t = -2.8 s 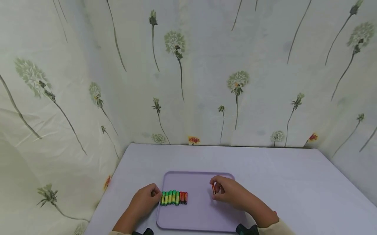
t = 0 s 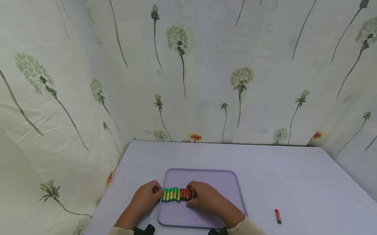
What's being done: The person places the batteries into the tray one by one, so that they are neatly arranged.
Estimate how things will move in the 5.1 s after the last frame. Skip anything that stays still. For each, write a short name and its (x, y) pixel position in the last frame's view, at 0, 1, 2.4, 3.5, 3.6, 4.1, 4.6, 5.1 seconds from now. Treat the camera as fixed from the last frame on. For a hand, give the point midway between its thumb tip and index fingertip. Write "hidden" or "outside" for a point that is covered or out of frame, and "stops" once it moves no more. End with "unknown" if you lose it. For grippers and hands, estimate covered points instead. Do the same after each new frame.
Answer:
small red battery: (278, 216) (278, 216) (278, 216) (278, 216) (278, 216) (278, 215) (270, 209) (246, 197)
right hand: (194, 194) (202, 188) (247, 190) (278, 210) (278, 211) (280, 215) (272, 209) (248, 196)

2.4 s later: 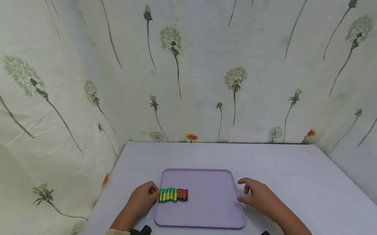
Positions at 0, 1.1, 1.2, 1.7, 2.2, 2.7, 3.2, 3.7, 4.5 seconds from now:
small red battery: (273, 213) (273, 213) (273, 213) (273, 213) (265, 207) (242, 195) (219, 192) (203, 193) (194, 196)
right hand: (242, 188) (273, 207) (273, 208) (275, 212) (267, 207) (244, 194) (223, 193) (207, 194) (198, 196)

